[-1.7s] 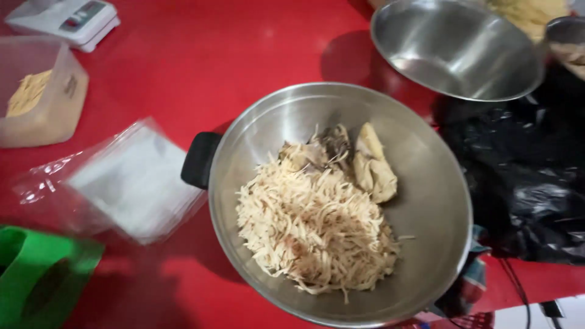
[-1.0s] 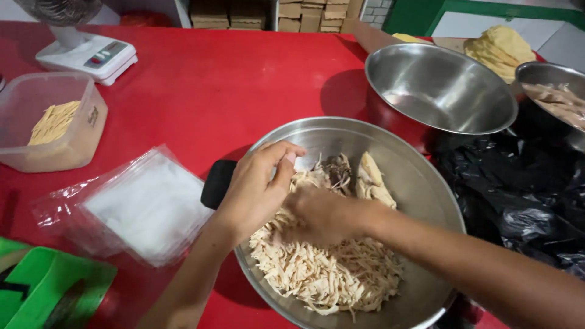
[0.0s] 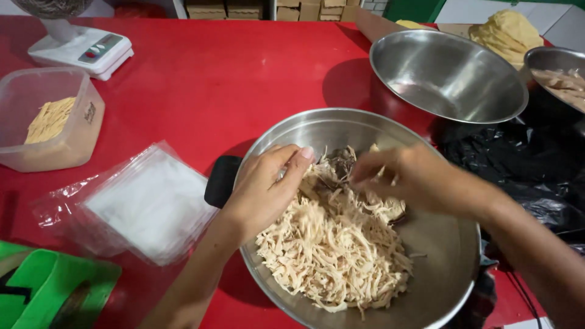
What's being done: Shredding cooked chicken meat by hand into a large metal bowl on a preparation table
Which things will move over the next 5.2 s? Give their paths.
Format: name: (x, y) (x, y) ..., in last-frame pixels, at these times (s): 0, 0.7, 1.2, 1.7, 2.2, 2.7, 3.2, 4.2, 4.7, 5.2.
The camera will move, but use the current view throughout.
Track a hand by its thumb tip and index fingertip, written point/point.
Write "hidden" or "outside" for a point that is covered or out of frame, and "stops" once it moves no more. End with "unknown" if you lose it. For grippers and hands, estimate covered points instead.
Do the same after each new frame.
small pale cooked chicken piece: (388, 201) (370, 176) (330, 156) (293, 162) (301, 175) (312, 182) (317, 182) (306, 199) (304, 187) (298, 198)
large bone-in cooked chicken piece with skin: (334, 172) (334, 172) (334, 172) (334, 172) (334, 172) (334, 172) (334, 172) (334, 172) (338, 168) (336, 159)
left hand: (308, 152)/(297, 178) (318, 173)/(320, 174) (332, 172)/(306, 130) (313, 172)/(305, 132) (322, 178)/(316, 149) (327, 187)/(326, 157) (311, 186)/(312, 158) (311, 188)/(307, 167) (310, 185)/(316, 166) (324, 186)/(325, 174)
right hand: (361, 191)/(352, 185) (352, 202)/(370, 154) (325, 173)/(346, 135) (322, 165)/(330, 156) (325, 138)/(322, 132) (336, 147)/(334, 140) (458, 148)/(456, 141) outside/(573, 213) (335, 180)/(361, 177) (339, 159)/(368, 144)

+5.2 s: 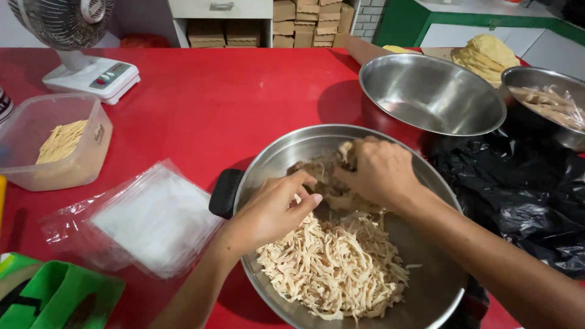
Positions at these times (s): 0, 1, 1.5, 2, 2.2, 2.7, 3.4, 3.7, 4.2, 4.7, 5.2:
small pale cooked chicken piece: (294, 210) (283, 232) stops
large bone-in cooked chicken piece with skin: (329, 175) (295, 179) (302, 184) (297, 188) (300, 193) (300, 192) (305, 196) (306, 201) (309, 201) stops
left hand: (318, 201)/(319, 190) (316, 206)/(299, 138) (319, 227)/(317, 159) (323, 225)/(312, 166) (328, 230)/(314, 163) (319, 215)/(310, 181) (330, 234)/(310, 176) (329, 190)/(315, 158) (304, 186)/(304, 169) (305, 196)/(301, 176) (317, 192)/(303, 173)
right hand: (334, 177)/(360, 162) (307, 195)/(313, 182) (306, 216)/(322, 201) (317, 205)/(321, 199) (326, 198)/(327, 195) (314, 203)/(323, 192) (325, 205)/(326, 192) (318, 199)/(331, 194) (326, 206)/(320, 191) (329, 221)/(322, 214) (323, 229)/(318, 207)

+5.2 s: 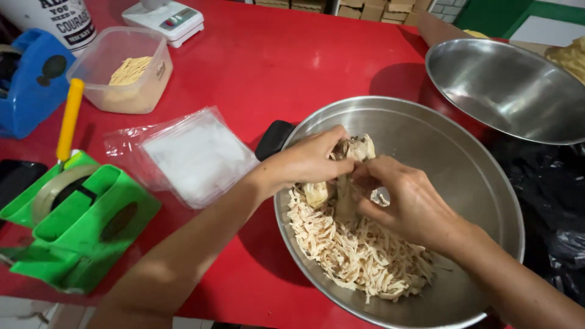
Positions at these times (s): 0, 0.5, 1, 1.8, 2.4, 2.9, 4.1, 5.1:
left hand: (358, 163)/(347, 143) (360, 165)/(355, 149) (370, 161)/(360, 151) (354, 132)/(335, 134) (358, 134)/(334, 132) (352, 132)/(330, 132) (365, 132)/(341, 134) (361, 131)/(340, 130)
right hand: (355, 201)/(355, 179) (354, 213)/(351, 202) (349, 212)/(352, 208) (364, 186)/(378, 202) (356, 215)/(360, 206) (351, 202)/(357, 191) (371, 195)/(375, 167) (379, 200)/(390, 152)

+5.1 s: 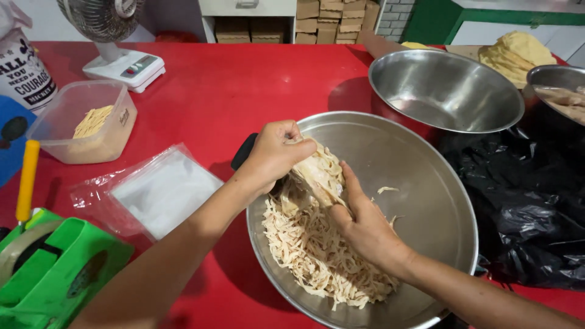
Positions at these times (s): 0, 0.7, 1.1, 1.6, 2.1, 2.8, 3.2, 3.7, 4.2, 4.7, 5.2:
large bone-in cooked chicken piece with skin: (318, 174) (319, 170) (320, 173) (322, 180) (315, 159) (325, 156) (316, 156) (331, 151) (329, 160) (322, 172) (325, 173)
left hand: (313, 145)/(293, 148) (300, 145)/(286, 149) (308, 149)/(295, 158) (304, 147)/(288, 155) (282, 135)/(270, 146) (302, 141)/(309, 158) (319, 158)/(293, 137) (327, 167)/(294, 116) (323, 183)/(300, 133) (314, 196)/(310, 143) (321, 199)/(321, 135)
right hand: (339, 206)/(343, 160) (344, 182)/(338, 187) (336, 184)/(326, 210) (348, 185)/(340, 204) (341, 180)/(338, 192) (352, 178)/(343, 165) (362, 177)/(360, 180) (378, 180)/(375, 170) (366, 174)/(362, 188) (328, 181)/(326, 194) (318, 166)/(324, 188)

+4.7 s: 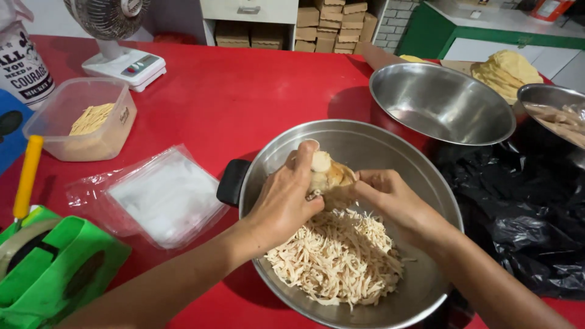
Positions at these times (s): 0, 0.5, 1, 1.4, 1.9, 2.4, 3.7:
large bone-in cooked chicken piece with skin: (331, 177) (335, 179) (337, 179) (319, 163) (309, 163) (314, 168) (312, 170)
left hand: (321, 201)/(320, 148) (329, 204)/(330, 141) (330, 188)/(333, 144) (314, 170)/(306, 132) (299, 155)/(287, 131) (313, 152)/(282, 134) (313, 151)/(271, 132)
right hand: (337, 187)/(334, 199) (329, 172)/(334, 193) (342, 173)/(342, 186) (330, 197)/(323, 198) (332, 217)/(333, 221) (317, 215)/(323, 186) (319, 219)/(319, 213)

